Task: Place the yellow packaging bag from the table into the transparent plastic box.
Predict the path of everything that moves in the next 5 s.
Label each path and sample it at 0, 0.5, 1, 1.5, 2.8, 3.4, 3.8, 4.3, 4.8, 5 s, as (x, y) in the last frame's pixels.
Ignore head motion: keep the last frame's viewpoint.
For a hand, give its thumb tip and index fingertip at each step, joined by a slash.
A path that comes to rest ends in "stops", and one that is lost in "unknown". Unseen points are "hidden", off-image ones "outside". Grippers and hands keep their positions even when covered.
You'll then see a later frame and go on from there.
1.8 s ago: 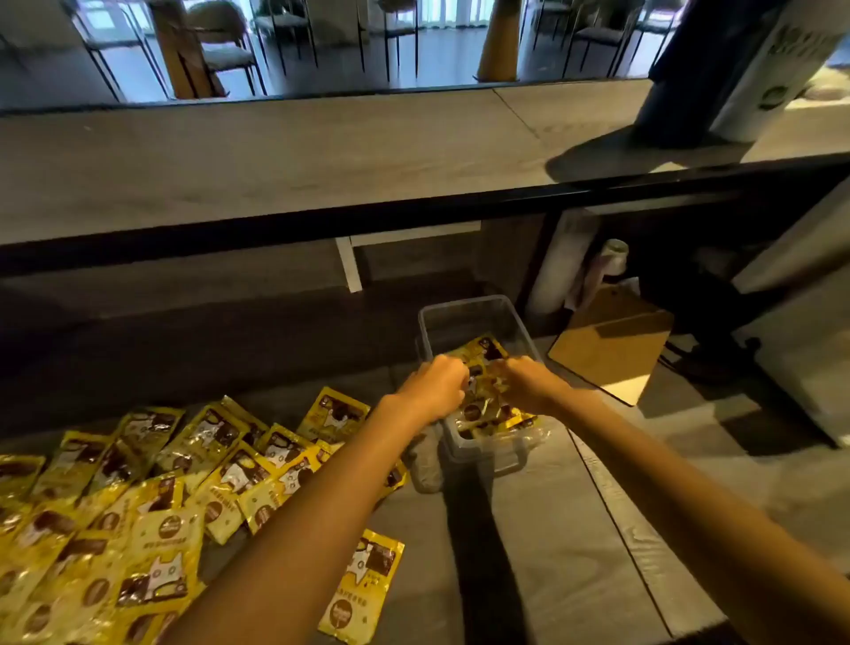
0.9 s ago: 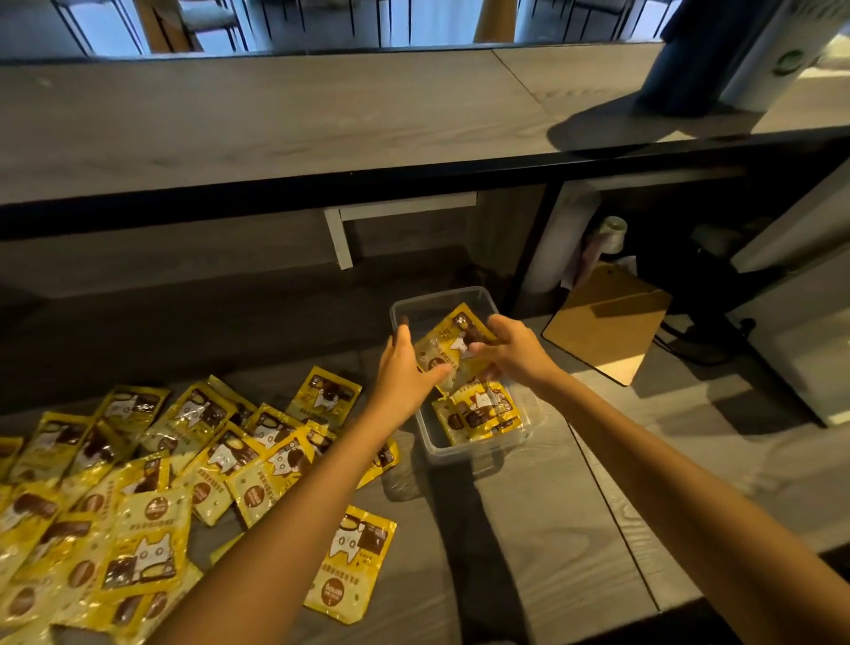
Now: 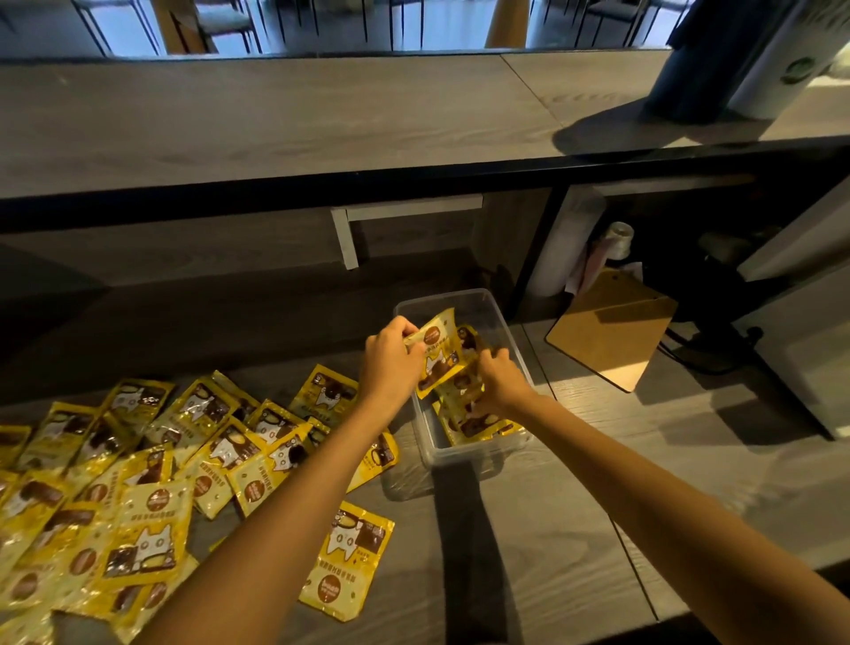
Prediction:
yellow packet: (436, 351) (437, 345) (448, 354) (445, 352) (450, 371) (488, 427) (479, 433) (465, 441) stops
yellow packet: (465, 382) (488, 355) (490, 316) (475, 325) (483, 346) (521, 424) (525, 421) (519, 427) stops
yellow packet: hidden (468, 417) (468, 417) (468, 417) (510, 327) (497, 360) (501, 360) (485, 374) (476, 427) (470, 431)
left hand: (415, 336)/(417, 332) (413, 330)/(421, 324) (442, 335)/(436, 328) (441, 330)/(438, 313) (445, 352)/(449, 333) (475, 437)/(495, 420) (516, 433)/(498, 448) (479, 396)/(475, 410) (446, 410)/(440, 441) (448, 375)/(440, 411)
right hand: (470, 414)/(477, 356) (488, 348)/(489, 330) (497, 328)/(510, 321) (484, 350)/(477, 332) (518, 323)/(510, 315) (509, 353)/(507, 345) (515, 349)/(516, 341) (492, 358)/(483, 353) (479, 406)/(465, 422) (475, 381)/(460, 385)

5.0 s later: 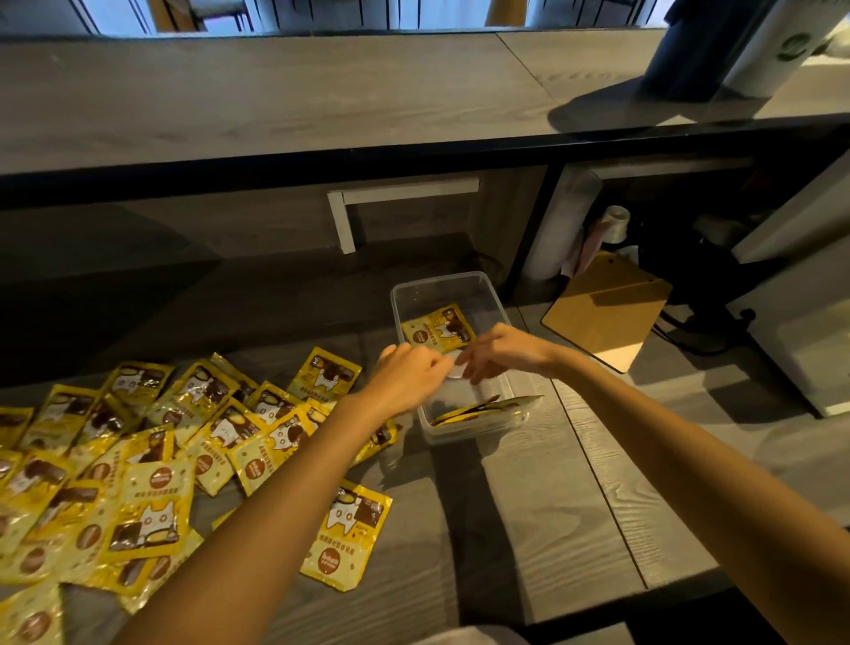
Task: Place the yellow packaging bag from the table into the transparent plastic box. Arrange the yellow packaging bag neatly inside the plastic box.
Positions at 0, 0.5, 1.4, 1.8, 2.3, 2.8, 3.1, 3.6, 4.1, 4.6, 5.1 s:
yellow packet: (438, 330) (435, 333) (450, 339) (459, 335) (482, 391) (487, 404) (479, 403) hidden hidden hidden hidden
yellow packet: (274, 448) (274, 448) (274, 448) (274, 448) (274, 448) (274, 448) (274, 448) (274, 448) (293, 482) (292, 483) (278, 382)
yellow packet: (377, 440) (377, 440) (377, 440) (377, 440) (377, 440) (377, 440) (377, 440) (367, 447) (357, 454) (375, 466) (372, 323)
left hand: (445, 355)/(437, 389) (412, 317)/(409, 311) (419, 327)/(389, 309) (437, 339)/(438, 335) (464, 388)/(466, 412) (467, 437)/(487, 413) (454, 409)/(479, 384) (285, 426)/(296, 403) (298, 477)/(269, 449) (306, 478)/(264, 450) (282, 371)/(273, 354)
right hand: (471, 361)/(457, 366) (443, 350)/(448, 322) (456, 339)/(459, 322) (467, 343)/(467, 322) (505, 383)/(493, 379) (497, 387)/(510, 408) (491, 371)/(497, 408) (355, 413)/(339, 390) (366, 458)/(354, 413) (368, 454)/(373, 410) (383, 318)/(381, 287)

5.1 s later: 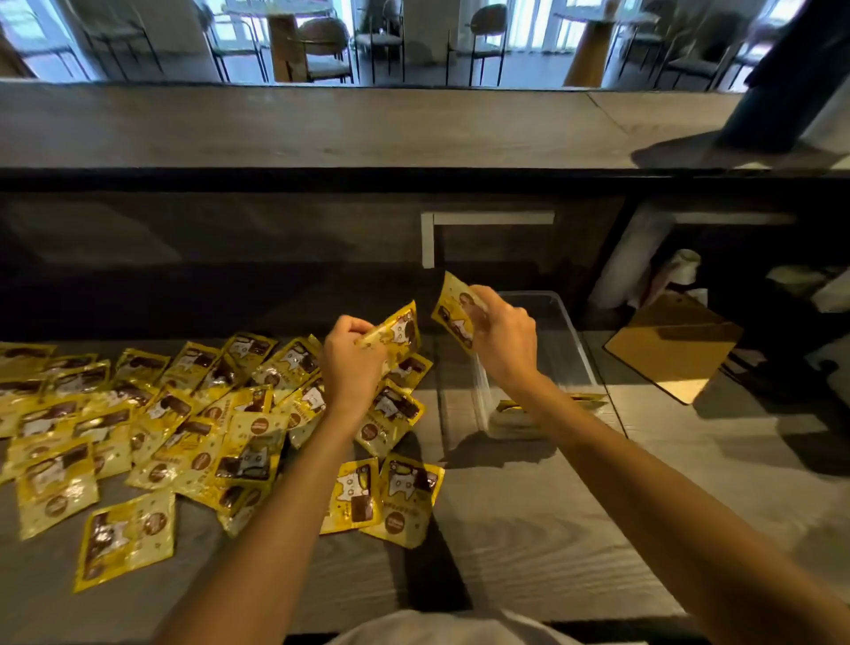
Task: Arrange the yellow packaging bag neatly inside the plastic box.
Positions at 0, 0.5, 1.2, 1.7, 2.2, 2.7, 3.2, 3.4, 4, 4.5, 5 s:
clear plastic box: (534, 364) (534, 364) (534, 364) (536, 435) (536, 463) (548, 465) stops
yellow packet: (393, 334) (541, 362) (556, 398) (583, 510) (565, 578) hidden hidden hidden hidden hidden hidden
yellow packet: (458, 313) (563, 356) (562, 398) (585, 485) (575, 522) hidden hidden hidden hidden hidden hidden
yellow packet: (349, 495) (349, 495) (349, 495) (349, 495) (349, 495) (340, 506) (335, 503) (340, 500) (330, 471) (321, 569) (443, 536)
yellow packet: (404, 500) (404, 500) (404, 500) (404, 500) (404, 500) (395, 513) (407, 523) (411, 515) (419, 500) (411, 518) (499, 415)
left hand: (380, 342)/(376, 326) (534, 348)/(542, 337) (534, 396)/(527, 415) (545, 486)/(544, 502) (519, 514)/(538, 499) (340, 518)/(346, 470) (350, 509)/(315, 480) (342, 510)/(309, 462) (323, 452)/(320, 453) (307, 515)/(311, 553) (411, 478)/(423, 459)
right hand: (469, 308)/(469, 284) (574, 353)/(562, 343) (572, 388)/(556, 396) (589, 468)/(576, 490) (593, 516)/(567, 517) (404, 519)/(390, 480) (404, 536)/(395, 468) (407, 516)/(399, 465) (390, 512)/(406, 475) (384, 521)/(399, 480) (514, 403)/(524, 389)

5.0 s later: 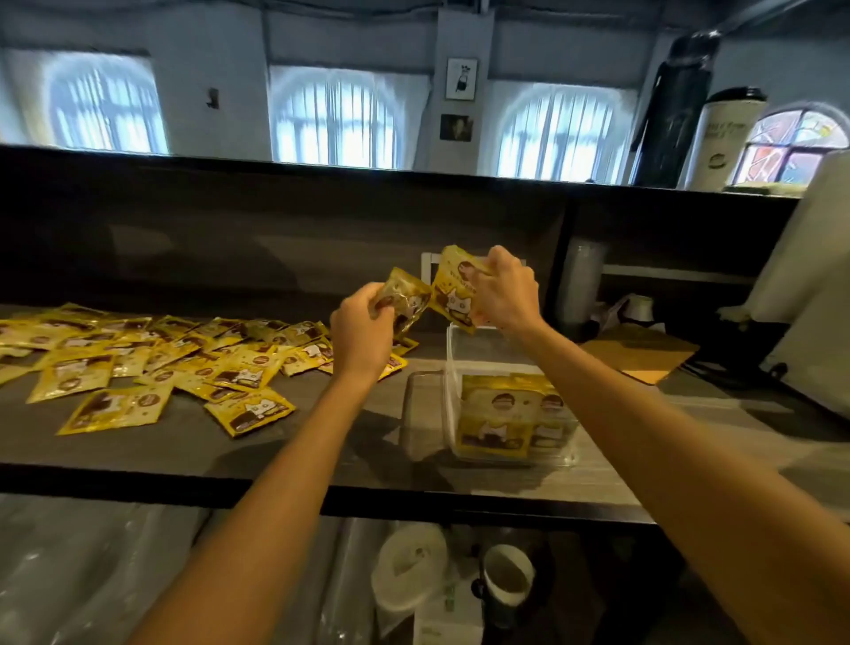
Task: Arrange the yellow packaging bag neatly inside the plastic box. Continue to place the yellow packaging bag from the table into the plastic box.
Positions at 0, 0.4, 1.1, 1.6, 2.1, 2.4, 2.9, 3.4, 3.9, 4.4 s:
yellow packet: (402, 301) (500, 352) (508, 377) hidden hidden hidden hidden hidden hidden hidden
yellow packet: (460, 287) (547, 348) (552, 378) hidden hidden hidden hidden hidden hidden hidden
yellow packet: (250, 410) (250, 410) (250, 410) (250, 410) (261, 402) (325, 412) (327, 414) (321, 364) (448, 297) (493, 366)
yellow packet: (382, 366) (382, 366) (382, 366) (382, 366) (374, 366) (409, 387) (402, 410) (373, 345) (500, 295) (542, 353)
left hand: (385, 299)/(396, 294) (500, 340)/(503, 330) (500, 366)/(485, 396) (378, 305)/(388, 308) (279, 411)/(278, 413) (310, 410)/(319, 392) (337, 422)/(308, 373) (312, 345)/(303, 330) (440, 270)/(443, 262) (493, 340)/(506, 344)
right hand: (468, 261)/(478, 267) (546, 331)/(537, 340) (532, 361)/(555, 389) (434, 300)/(425, 298) (347, 397)/(356, 381) (375, 405)/(386, 397) (372, 399)/(398, 374) (371, 322)/(378, 300) (512, 268)/(509, 260) (550, 342)/(533, 334)

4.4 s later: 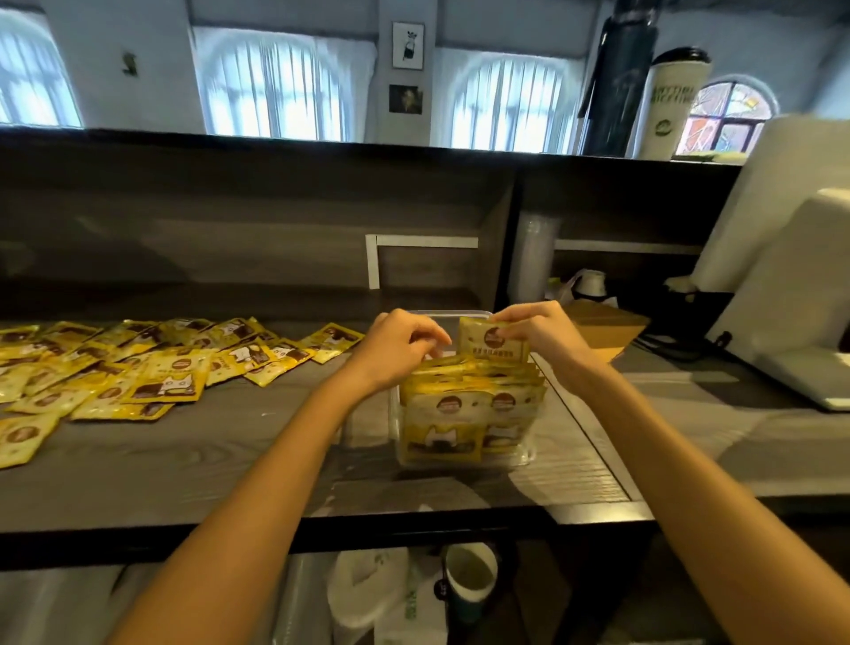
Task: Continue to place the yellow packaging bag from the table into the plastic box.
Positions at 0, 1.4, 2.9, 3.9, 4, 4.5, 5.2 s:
yellow packet: (170, 376) (170, 376) (238, 416) (246, 368) (261, 332) (431, 307) (450, 359)
yellow packet: (276, 362) hidden (331, 415) (330, 336) (337, 307) (485, 301) (494, 357)
left hand: (436, 333)/(452, 336) (265, 299)/(279, 298) (242, 419)/(228, 391) (230, 345)/(225, 333) (242, 314)/(237, 303) (414, 285)/(419, 284) (436, 348)/(446, 357)
right hand: (499, 331)/(481, 324) (340, 295)/(330, 280) (305, 402)/(335, 385) (322, 301)/(321, 276) (340, 273)/(330, 266) (481, 276)/(483, 274) (484, 348)/(468, 354)

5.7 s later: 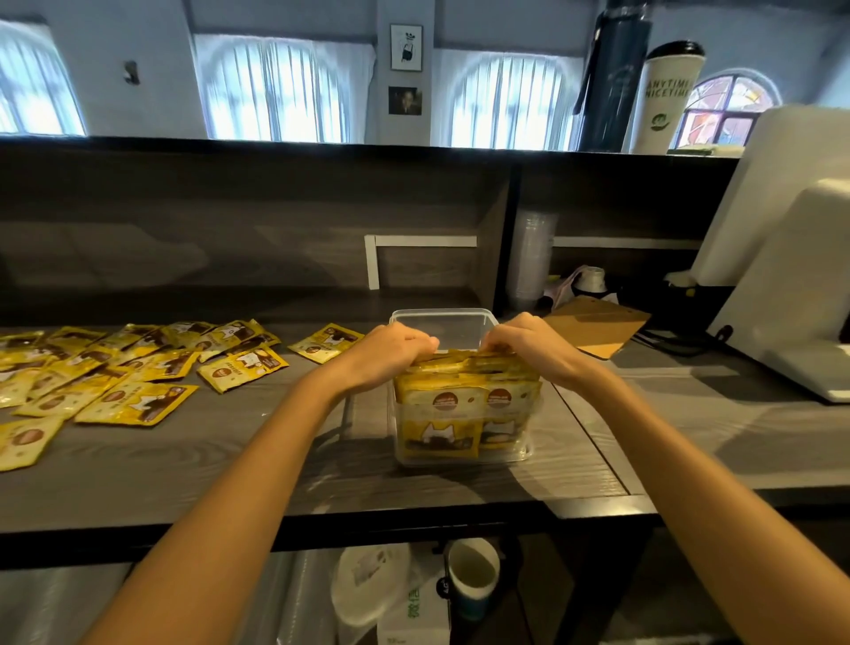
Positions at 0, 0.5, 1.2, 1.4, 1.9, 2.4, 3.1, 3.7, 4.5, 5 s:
yellow packet: (135, 402) (135, 402) (141, 400) (168, 405) (234, 428) (220, 353) (431, 308) (442, 346) stops
yellow packet: (242, 367) (242, 367) (240, 366) (269, 376) (299, 405) (293, 327) (485, 310) (477, 342) (487, 347) (488, 345)
left hand: (439, 335)/(429, 371) (303, 272)/(315, 263) (149, 406)/(158, 413) (166, 412)/(172, 435) (226, 435)/(202, 384) (199, 338)/(203, 326) (424, 294)/(433, 282) (428, 344)/(440, 341) (431, 344)/(450, 353) (432, 317)/(450, 340)
right hand: (480, 338)/(481, 367) (373, 272)/(357, 265) (220, 396)/(225, 379) (249, 394)/(254, 386) (279, 414)/(296, 381) (278, 293)/(291, 300) (489, 283)/(477, 277) (487, 327)/(468, 335) (492, 335)/(483, 361) (476, 324)/(481, 351)

